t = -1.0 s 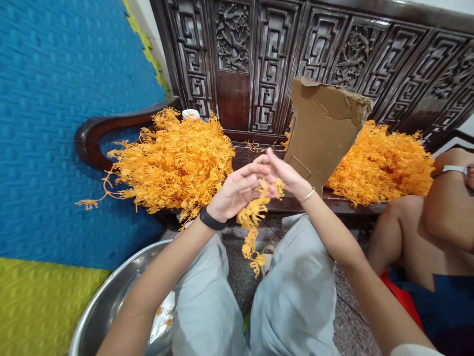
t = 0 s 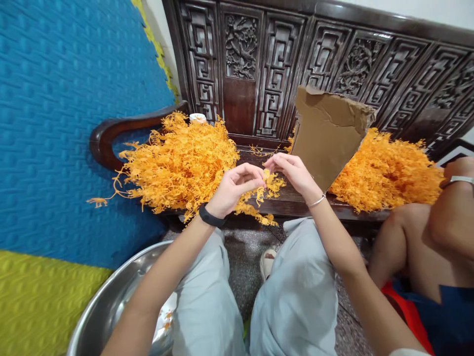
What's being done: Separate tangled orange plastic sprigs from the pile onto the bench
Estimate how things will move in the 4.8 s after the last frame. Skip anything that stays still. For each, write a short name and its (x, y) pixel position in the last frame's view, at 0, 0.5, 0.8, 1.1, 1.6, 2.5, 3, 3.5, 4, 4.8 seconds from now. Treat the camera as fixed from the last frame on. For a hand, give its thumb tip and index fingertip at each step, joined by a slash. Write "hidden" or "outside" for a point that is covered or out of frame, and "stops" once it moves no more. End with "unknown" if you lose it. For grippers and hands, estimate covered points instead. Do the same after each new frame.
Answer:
orange plastic sprig: (253, 203) (246, 212) (249, 206) (246, 216) (249, 216) (244, 217) (248, 215) (245, 216) (245, 212) (243, 212)
left hand: (264, 181)/(260, 181) (266, 180)/(255, 164) (262, 176)/(254, 174) (264, 177)/(261, 180) (259, 167)/(254, 183) (238, 166)/(227, 189) (249, 166)/(242, 185) (241, 162)/(231, 189) (248, 174)/(237, 198) (246, 164)/(249, 169)
right hand: (273, 157)/(266, 166) (273, 169)/(264, 181) (260, 185)/(260, 188) (265, 180)/(265, 181) (263, 173)/(267, 183) (289, 151)/(287, 162) (273, 180)/(278, 176) (274, 184)/(278, 181) (263, 168)/(260, 190) (255, 182)/(255, 185)

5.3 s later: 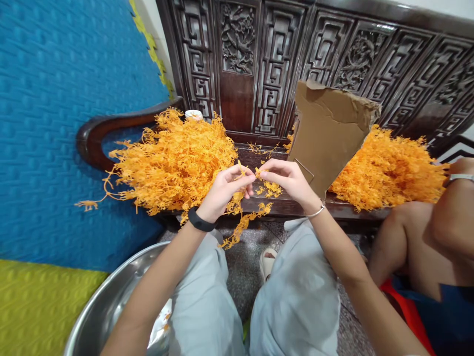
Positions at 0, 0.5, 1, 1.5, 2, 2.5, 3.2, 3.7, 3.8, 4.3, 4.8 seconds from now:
orange plastic sprig: (240, 213) (242, 216) (241, 217) (248, 216) (237, 219) (251, 219) (250, 213) (254, 207) (254, 209) (245, 204) (244, 210)
left hand: (257, 178)/(254, 178) (259, 182)/(256, 191) (259, 184)/(255, 189) (262, 180)/(259, 185) (243, 170)/(241, 178) (262, 180)/(259, 187) (249, 166)/(265, 168) (263, 184)/(254, 184) (263, 185)/(254, 184) (255, 173)/(242, 164) (259, 171)/(258, 177)
right hand: (260, 176)/(259, 177) (260, 181)/(260, 181) (259, 187)/(261, 184) (266, 180)/(269, 183) (303, 139)/(300, 146) (279, 166)/(280, 167) (276, 173)/(276, 174) (276, 161)/(271, 189) (266, 179)/(262, 196) (259, 176)/(263, 175) (263, 171)/(266, 171)

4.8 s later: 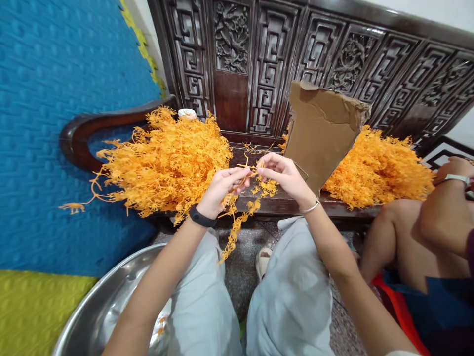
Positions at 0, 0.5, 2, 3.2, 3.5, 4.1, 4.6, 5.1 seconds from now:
orange plastic sprig: (238, 210) (234, 214) (238, 217) (241, 219) (250, 211) stops
left hand: (253, 171)/(252, 177) (255, 179)/(249, 177) (251, 181)/(248, 180) (250, 179)/(256, 176) (260, 186)/(263, 186) (249, 175)/(248, 172) (258, 185)/(244, 185) (262, 185)/(255, 184)
right hand: (257, 171)/(260, 170) (254, 177)/(253, 166) (254, 172)/(257, 176) (271, 177)/(272, 173) (271, 175)/(271, 170) (260, 180)/(260, 185) (260, 181)/(262, 182) (258, 178)/(261, 180)

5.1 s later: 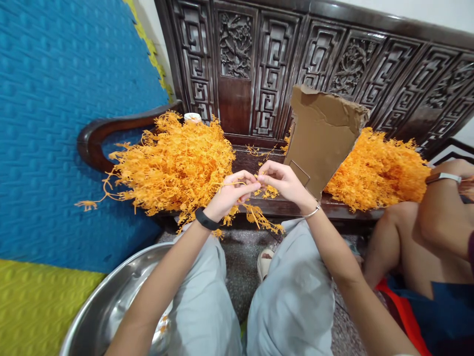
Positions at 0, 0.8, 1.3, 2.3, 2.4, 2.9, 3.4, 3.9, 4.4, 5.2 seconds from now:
orange plastic sprig: (250, 210) (244, 206) (251, 210) (261, 240) (256, 239) (254, 236) (245, 236) (250, 213) (240, 205) (233, 204)
left hand: (262, 186)/(255, 184) (255, 184)/(254, 185) (256, 184)/(255, 184) (253, 193)/(251, 201) (252, 191)/(250, 199) (246, 203)/(245, 209) (233, 212)/(233, 216) (238, 177)/(241, 182) (247, 176)/(249, 180) (229, 162)/(245, 160)
right hand: (258, 178)/(261, 181) (254, 187)/(255, 185) (258, 182)/(261, 183) (258, 188)/(260, 191) (257, 186)/(258, 189) (254, 197)/(254, 198) (247, 202)/(245, 203) (276, 153)/(278, 152) (274, 181)/(276, 179) (261, 172)/(263, 181)

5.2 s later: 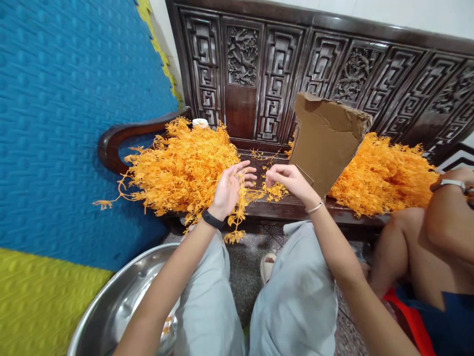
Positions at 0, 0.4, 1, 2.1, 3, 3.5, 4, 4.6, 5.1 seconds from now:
orange plastic sprig: (239, 206) (248, 210) (253, 197) (239, 211) (239, 211) (237, 213) (235, 220) stops
left hand: (236, 165)/(251, 163) (251, 176)/(252, 160) (260, 183)/(262, 180) (261, 184)/(257, 190) (259, 191)/(257, 190) (259, 192)/(256, 193) (257, 189)/(257, 189) (254, 201)/(252, 199) (245, 190)/(247, 192)
right hand: (266, 175)/(267, 184) (250, 197)/(255, 199) (262, 186)/(264, 185) (264, 183)/(264, 183) (259, 192)/(257, 191) (258, 191)/(261, 191) (260, 186)/(263, 189) (260, 197)/(260, 199) (280, 167)/(280, 171)

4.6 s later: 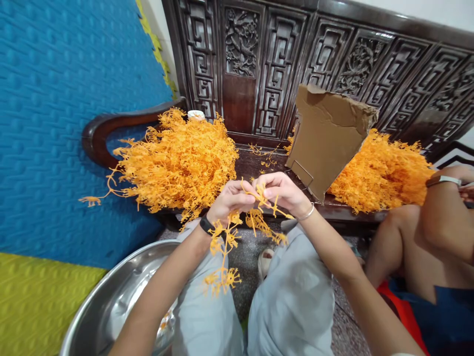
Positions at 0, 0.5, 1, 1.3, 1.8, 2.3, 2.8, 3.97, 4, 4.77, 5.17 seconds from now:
orange plastic sprig: (237, 220) (235, 217) (234, 212) (234, 214) (235, 215) (237, 216) (216, 216) (242, 207) (241, 206) (247, 207) (246, 207)
left hand: (256, 199)/(253, 197) (246, 188)/(248, 190) (242, 173)/(247, 175) (241, 171)/(246, 171) (234, 164)/(249, 175) (228, 163)/(244, 169) (230, 162)/(250, 165) (235, 166)/(246, 167) (237, 167)/(247, 168) (256, 178)/(264, 185) (253, 182)/(254, 183)
right hand: (262, 195)/(261, 196) (284, 162)/(283, 167) (275, 164)/(279, 165) (275, 180)/(278, 179) (276, 179)/(279, 176) (257, 183)/(260, 189) (238, 205)/(230, 202) (257, 211)/(251, 205) (258, 208)/(251, 202) (263, 180)/(264, 181) (260, 185)/(262, 180)

